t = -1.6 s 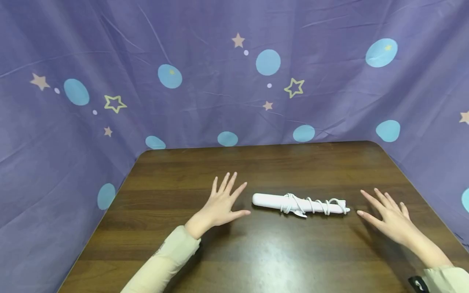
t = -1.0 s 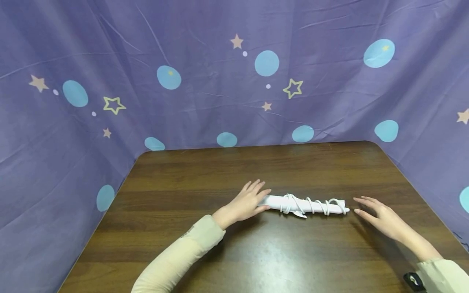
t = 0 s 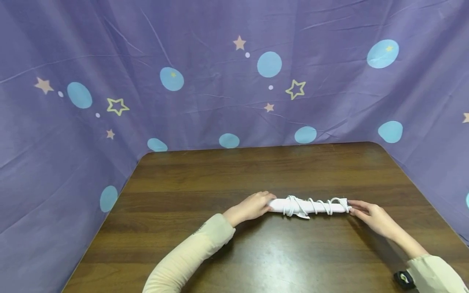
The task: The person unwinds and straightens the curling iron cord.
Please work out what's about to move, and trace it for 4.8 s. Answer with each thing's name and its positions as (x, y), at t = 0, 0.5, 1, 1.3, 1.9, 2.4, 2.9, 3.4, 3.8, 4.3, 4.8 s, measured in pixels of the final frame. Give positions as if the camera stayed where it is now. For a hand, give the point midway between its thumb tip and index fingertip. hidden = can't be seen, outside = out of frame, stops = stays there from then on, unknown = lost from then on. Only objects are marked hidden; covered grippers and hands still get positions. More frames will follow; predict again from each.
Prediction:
white curling iron with cord: (302, 207) (306, 209) (308, 212) (309, 213) (297, 211) (286, 210) (282, 213) (279, 212) (277, 211) stops
left hand: (269, 204) (269, 209) (270, 214) (272, 214) (260, 212) (247, 212) (244, 216) (241, 216) (240, 215) (239, 215) (236, 214)
right hand: (344, 205) (343, 200) (346, 201) (347, 202) (339, 197) (328, 202) (325, 204) (325, 205) (318, 201) stops

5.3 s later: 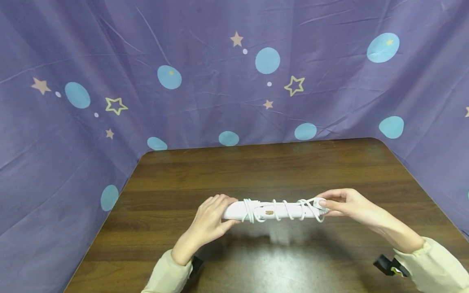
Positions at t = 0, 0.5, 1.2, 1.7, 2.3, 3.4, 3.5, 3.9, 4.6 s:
white curling iron with cord: (271, 211) (272, 214) (270, 213) (269, 212) (268, 213) (268, 213) (267, 213) (263, 213) (257, 209)
left hand: (233, 212) (233, 212) (233, 213) (231, 214) (231, 214) (231, 215) (230, 215) (226, 215) (220, 214)
right hand: (313, 201) (312, 209) (309, 207) (309, 201) (309, 203) (313, 195) (313, 192) (322, 184) (332, 177)

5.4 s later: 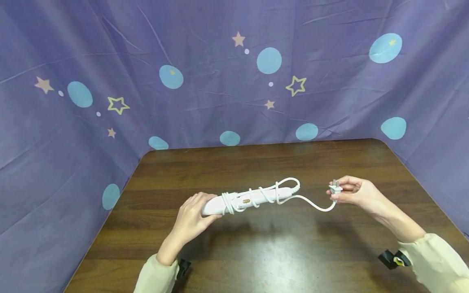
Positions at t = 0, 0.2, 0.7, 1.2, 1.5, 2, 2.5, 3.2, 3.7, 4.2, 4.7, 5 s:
white curling iron with cord: (248, 199) (248, 199) (248, 204) (250, 211) (250, 213) (245, 210) (239, 202) (228, 195) (230, 200) (233, 212) (235, 217) (232, 214)
left hand: (213, 207) (213, 207) (214, 211) (215, 215) (216, 216) (212, 215) (206, 211) (197, 207) (198, 209) (201, 216) stops
right hand: (330, 192) (329, 195) (335, 179) (341, 154) (341, 152) (343, 157) (339, 167) (345, 180) (355, 161) (352, 141) (355, 138) (353, 145)

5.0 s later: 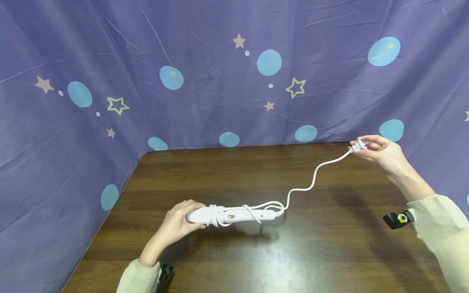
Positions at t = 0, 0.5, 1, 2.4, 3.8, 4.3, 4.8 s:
white curling iron with cord: (232, 215) (223, 202) (220, 197) (215, 196) (219, 198) stops
left hand: (201, 218) (192, 211) (190, 207) (186, 207) (189, 208) stops
right hand: (352, 147) (358, 156) (359, 167) (367, 205) (330, 192) (295, 195) (274, 201)

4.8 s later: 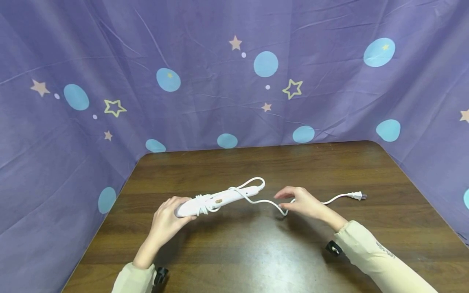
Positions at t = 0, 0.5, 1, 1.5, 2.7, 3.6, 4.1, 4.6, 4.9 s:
white curling iron with cord: (218, 199) (220, 200) (221, 201) (220, 202) (222, 208) (215, 197) (212, 193) (216, 198) (218, 204)
right hand: (272, 202) (260, 202) (259, 209) (259, 209) (271, 179) (272, 197) (272, 199) (275, 180) (277, 174)

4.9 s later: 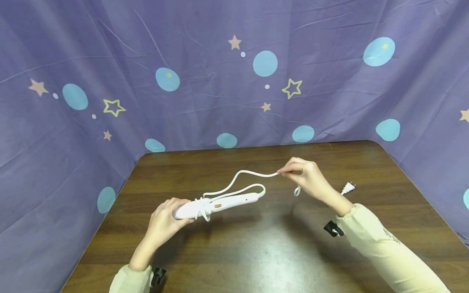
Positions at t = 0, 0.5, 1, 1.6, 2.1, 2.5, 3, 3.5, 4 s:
white curling iron with cord: (217, 204) (218, 207) (215, 200) (207, 192) (204, 188) (204, 188) (206, 189) stops
left hand: (186, 213) (188, 215) (184, 211) (177, 206) (174, 204) (175, 204) (177, 205) stops
right hand: (276, 174) (284, 168) (289, 175) (289, 186) (287, 200) (287, 211) (289, 215) (280, 211) (258, 208)

